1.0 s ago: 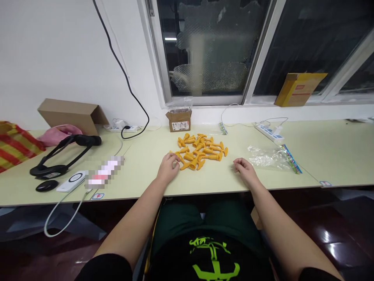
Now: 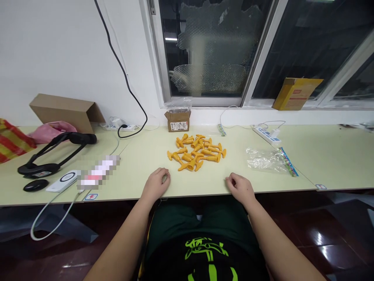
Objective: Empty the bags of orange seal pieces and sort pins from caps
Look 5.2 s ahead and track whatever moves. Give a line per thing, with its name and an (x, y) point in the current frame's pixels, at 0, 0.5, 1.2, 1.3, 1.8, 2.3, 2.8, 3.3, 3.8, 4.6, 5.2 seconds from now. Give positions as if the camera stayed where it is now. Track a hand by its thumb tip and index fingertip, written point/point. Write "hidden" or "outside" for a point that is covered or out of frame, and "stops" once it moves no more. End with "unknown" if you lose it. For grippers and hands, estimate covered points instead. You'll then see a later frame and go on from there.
clear plastic bag with blue header: (271, 161) (271, 161) (265, 160) (258, 161) (252, 144) (198, 141) (231, 120) (209, 123) (206, 127) stops
left hand: (168, 177)/(169, 178) (168, 178)/(169, 175) (169, 179)/(170, 178) (169, 179)/(170, 178) (179, 173)/(180, 164) (181, 131)/(182, 131) (170, 138)/(169, 137) (173, 142)/(171, 142) (175, 145)/(174, 145) (177, 148)/(176, 148) (199, 128)/(203, 124)
right hand: (228, 178)/(233, 186) (227, 180)/(231, 184) (251, 175)/(254, 168) (253, 174)/(255, 169) (251, 160)/(252, 161) (212, 141)/(217, 137) (243, 128)/(244, 126) (218, 120)/(217, 120) (203, 124)/(201, 123) (204, 132)/(207, 126) (202, 133)/(209, 125)

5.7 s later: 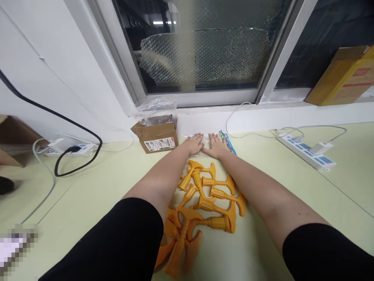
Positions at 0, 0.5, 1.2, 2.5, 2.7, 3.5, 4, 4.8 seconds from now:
orange T-shaped seal pin: hidden hidden hidden hidden hidden (190, 258) (184, 247) (158, 242)
orange seal cap: hidden hidden hidden hidden hidden (228, 273) (224, 254) (215, 258)
right hand: (201, 147)/(209, 134) (208, 143)/(220, 135) (210, 144)/(214, 137) (222, 195)/(221, 191) (222, 195)/(219, 188) (219, 198)/(224, 193) (216, 217)/(215, 199) (211, 220)/(211, 202)

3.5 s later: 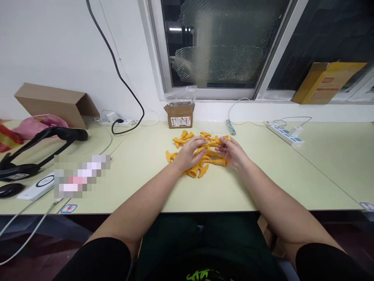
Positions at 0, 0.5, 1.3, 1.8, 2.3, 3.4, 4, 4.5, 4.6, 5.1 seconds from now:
orange T-shaped seal pin: (206, 144) (201, 148) (191, 142) (181, 140) (154, 143) (151, 147) stops
orange seal cap: (221, 142) (220, 147) (216, 149) (231, 140) (262, 145) (263, 149) stops
orange T-shaped seal pin: hidden hidden hidden hidden hidden hidden (223, 143) (206, 146) (205, 146) (202, 146)
orange seal cap: hidden hidden hidden hidden hidden hidden (232, 131) (224, 144) (223, 145) (220, 148)
left hand: (204, 151)/(207, 144) (199, 142)/(201, 143) (197, 146)/(193, 139) (179, 134)/(177, 135) (159, 135)/(156, 136) (186, 149)/(188, 147) (201, 151)/(200, 147) (204, 149)/(201, 139) (202, 148)/(202, 140) (195, 148)/(202, 139)
right hand: (219, 137)/(222, 140) (216, 149)/(216, 145) (214, 151)/(214, 146) (227, 142)/(232, 143) (257, 149)/(262, 143) (220, 156)/(218, 153) (227, 139)/(232, 132) (218, 145)/(220, 143) (220, 142)/(219, 143) (217, 142)/(220, 146)

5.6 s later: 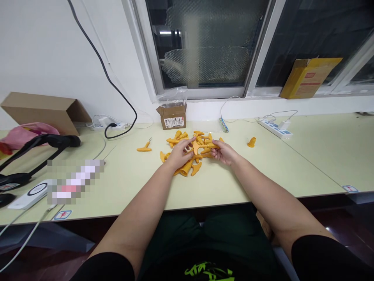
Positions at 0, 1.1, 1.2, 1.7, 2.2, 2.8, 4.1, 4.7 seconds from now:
orange T-shaped seal pin: (196, 147) (190, 145) (191, 146) (183, 140) (149, 135) (145, 144) hidden (157, 146)
orange seal cap: (213, 146) (210, 145) (210, 145) (210, 144) (235, 135) (248, 145) stops
orange T-shaped seal pin: hidden hidden hidden hidden (196, 155) (196, 155) (197, 155) (213, 151)
orange seal cap: (214, 156) (214, 156) (214, 156) (214, 156) (214, 156) (214, 156) (214, 153) (224, 143)
left hand: (191, 153)/(196, 138) (186, 142)/(186, 143) (187, 144)/(188, 140) (182, 137)/(182, 143) (150, 132)/(147, 134) (147, 142)/(136, 141) unknown
right hand: (210, 140)/(213, 144) (209, 144)/(211, 143) (209, 144)/(210, 142) (211, 143)/(213, 141) (231, 138)/(232, 134) (246, 143)/(249, 140) (214, 157)/(215, 152) (222, 137)/(225, 141)

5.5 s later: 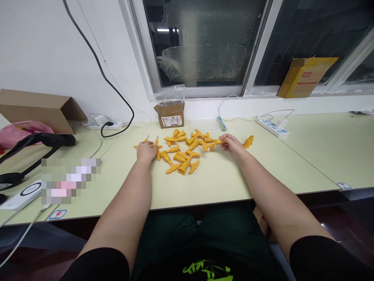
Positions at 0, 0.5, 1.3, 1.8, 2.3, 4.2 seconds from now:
orange T-shaped seal pin: (206, 146) (198, 143) (190, 146) (189, 146) (177, 139) (127, 149)
orange seal cap: (220, 142) (216, 145) (210, 145) (210, 145) (212, 143) (240, 143)
left hand: (156, 147)/(154, 144) (195, 150)/(196, 141) (189, 150)/(192, 138) (191, 148)/(187, 147) (183, 139)/(179, 136) (132, 151)/(124, 148)
right hand: (220, 139)/(222, 140) (214, 141)/(218, 143) (208, 147)/(211, 143) (209, 146)/(210, 143) (210, 147)/(214, 142) (211, 152)/(214, 151)

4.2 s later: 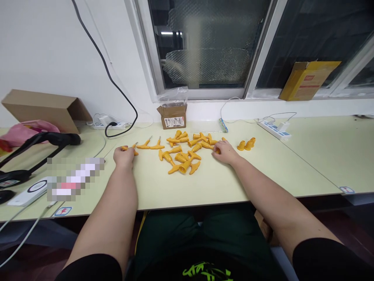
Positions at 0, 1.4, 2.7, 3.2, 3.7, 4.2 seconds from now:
orange T-shaped seal pin: hidden (191, 144) (152, 141) (143, 158) (147, 157) (139, 160)
orange seal cap: (213, 148) (208, 146) (236, 145) stops
orange T-shaped seal pin: hidden hidden (226, 142) (226, 142) (220, 144) (196, 148)
orange seal cap: hidden hidden (213, 142) (213, 143) (223, 141) (209, 143)
left hand: (135, 151)/(127, 148) (198, 143)/(195, 142) (151, 138)/(148, 137) (145, 153)/(136, 157) (147, 151)/(144, 148) (196, 153)/(200, 146)
right hand: (213, 153)/(215, 153) (208, 144)/(212, 145) (232, 144)/(234, 142) (213, 150)/(210, 140) (216, 144)/(220, 141) (210, 138)/(212, 140)

